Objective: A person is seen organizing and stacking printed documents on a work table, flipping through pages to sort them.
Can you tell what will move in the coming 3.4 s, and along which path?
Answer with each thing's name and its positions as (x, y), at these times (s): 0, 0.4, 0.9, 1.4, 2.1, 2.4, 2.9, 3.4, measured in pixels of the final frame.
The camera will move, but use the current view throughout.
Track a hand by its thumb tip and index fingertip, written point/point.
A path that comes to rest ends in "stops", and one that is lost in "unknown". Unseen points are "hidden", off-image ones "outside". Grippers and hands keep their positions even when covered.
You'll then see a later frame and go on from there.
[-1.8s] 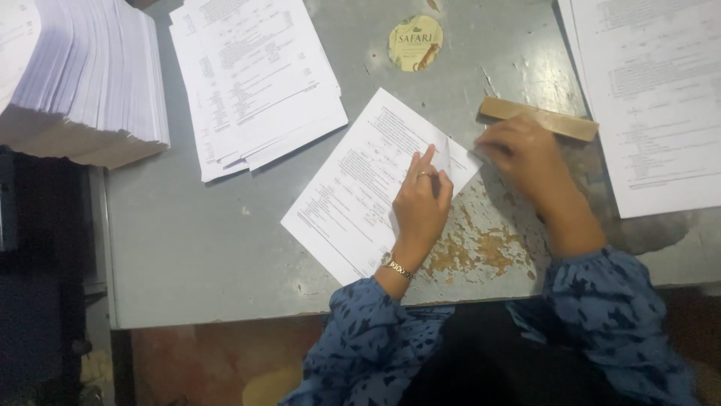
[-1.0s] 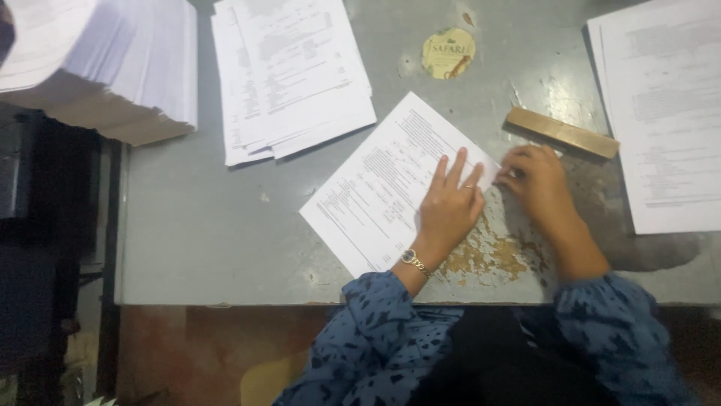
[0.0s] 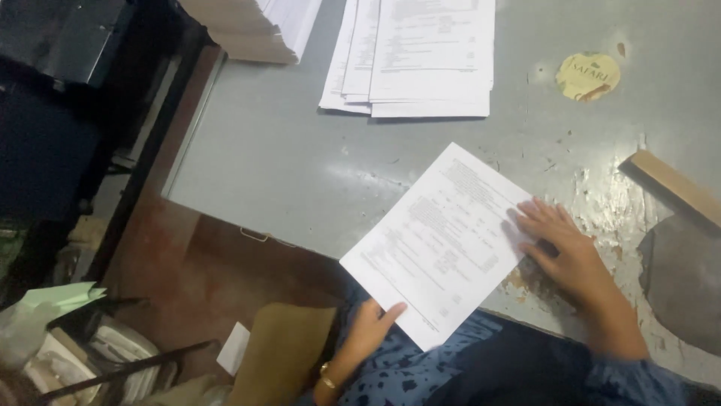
folded printed booklet: (442, 242) (471, 265) (479, 238) (481, 236) (479, 227) (454, 215) (478, 212) (603, 237)
left hand: (404, 306)/(398, 310) (404, 293)/(431, 289) (445, 312)/(460, 293) (445, 310)/(460, 293) (440, 298)/(474, 274) (407, 256)/(406, 238) (458, 281)/(456, 258) (447, 268)/(459, 254)
right hand: (521, 250)/(515, 212) (642, 270)/(572, 242) (551, 274)/(548, 260) (543, 266)/(544, 263) (568, 283)/(538, 263) (526, 317)/(507, 292) (495, 291)/(499, 276) (687, 319)/(676, 311)

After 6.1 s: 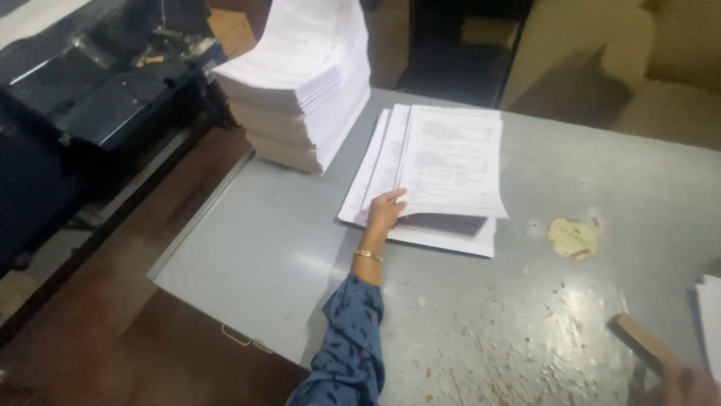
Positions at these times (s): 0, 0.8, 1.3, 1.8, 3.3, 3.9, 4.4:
folded printed booklet: (453, 161) (500, 362) (517, 367) (514, 370) (509, 368) (514, 365) (512, 363)
wooden block: (648, 344) (667, 337) stops
folded printed booklet: hidden (449, 173) (449, 173) (449, 171) (426, 153) (423, 169) (423, 169)
left hand: (405, 204)/(406, 191) outside/(430, 360) outside/(462, 381) (446, 245)/(472, 223) (424, 218)/(445, 197) outside outside
right hand: (649, 359)/(669, 367) (568, 403)/(582, 374) outside/(604, 392) outside/(559, 390) outside/(553, 384) outside/(583, 381) outside/(595, 383)

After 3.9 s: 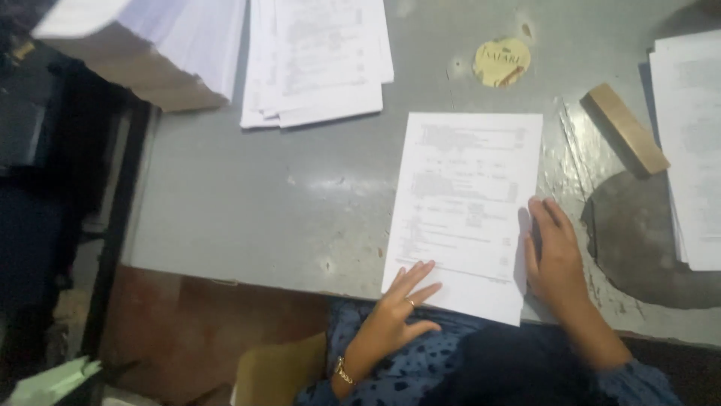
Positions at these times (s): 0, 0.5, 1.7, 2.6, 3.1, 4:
printed double-page sheet: hidden hidden hidden (398, 209) (406, 214) (415, 215)
left hand: (442, 330)/(442, 283) (491, 305)/(489, 253) (393, 241)/(402, 245) (269, 260)/(298, 230) (360, 275)/(358, 276) (379, 273)/(367, 292)
right hand: (528, 237)/(533, 202) (536, 233)/(542, 200) (573, 226)/(579, 196) (439, 284)/(434, 258) (395, 290)/(395, 251) (389, 282)/(377, 260)

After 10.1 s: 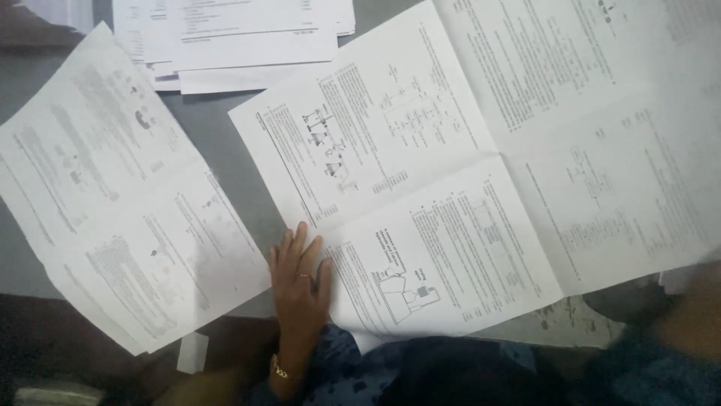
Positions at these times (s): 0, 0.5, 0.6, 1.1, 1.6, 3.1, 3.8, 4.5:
folded printed booklet: (496, 158) (499, 152) (499, 154) (464, 194) (396, 257) (418, 250) (417, 239) (398, 200)
left hand: (327, 263)/(319, 240) (327, 260)/(319, 239) (327, 261)/(319, 239) (321, 271)/(312, 248) (270, 302)/(270, 273) (334, 287)/(337, 263) (303, 263)/(299, 245) (311, 263)/(280, 229)

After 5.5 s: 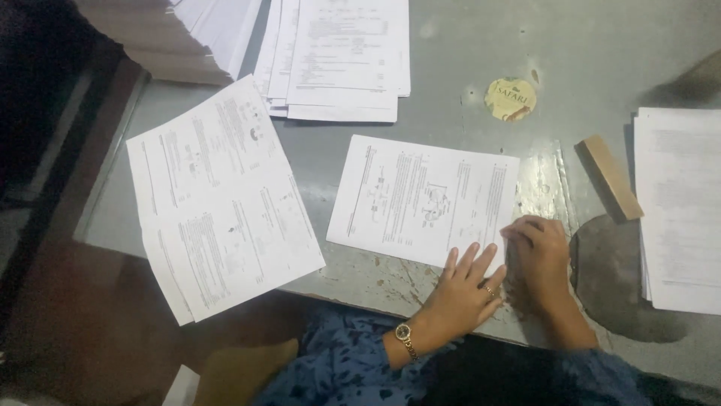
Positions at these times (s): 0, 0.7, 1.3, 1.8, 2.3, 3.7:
folded printed booklet: (426, 205) (425, 203) (423, 205) (424, 205) (429, 202) (407, 203)
left hand: (502, 303)/(504, 266) (504, 302)/(510, 261) (500, 303)/(504, 266) (501, 300)/(502, 266) (502, 303)/(502, 267) (352, 215)/(342, 205)
right hand: (512, 231)/(506, 231) (521, 153)/(519, 157) (510, 255)/(508, 252) (519, 194)/(515, 195) (527, 150)/(522, 147) (507, 196)/(468, 195)

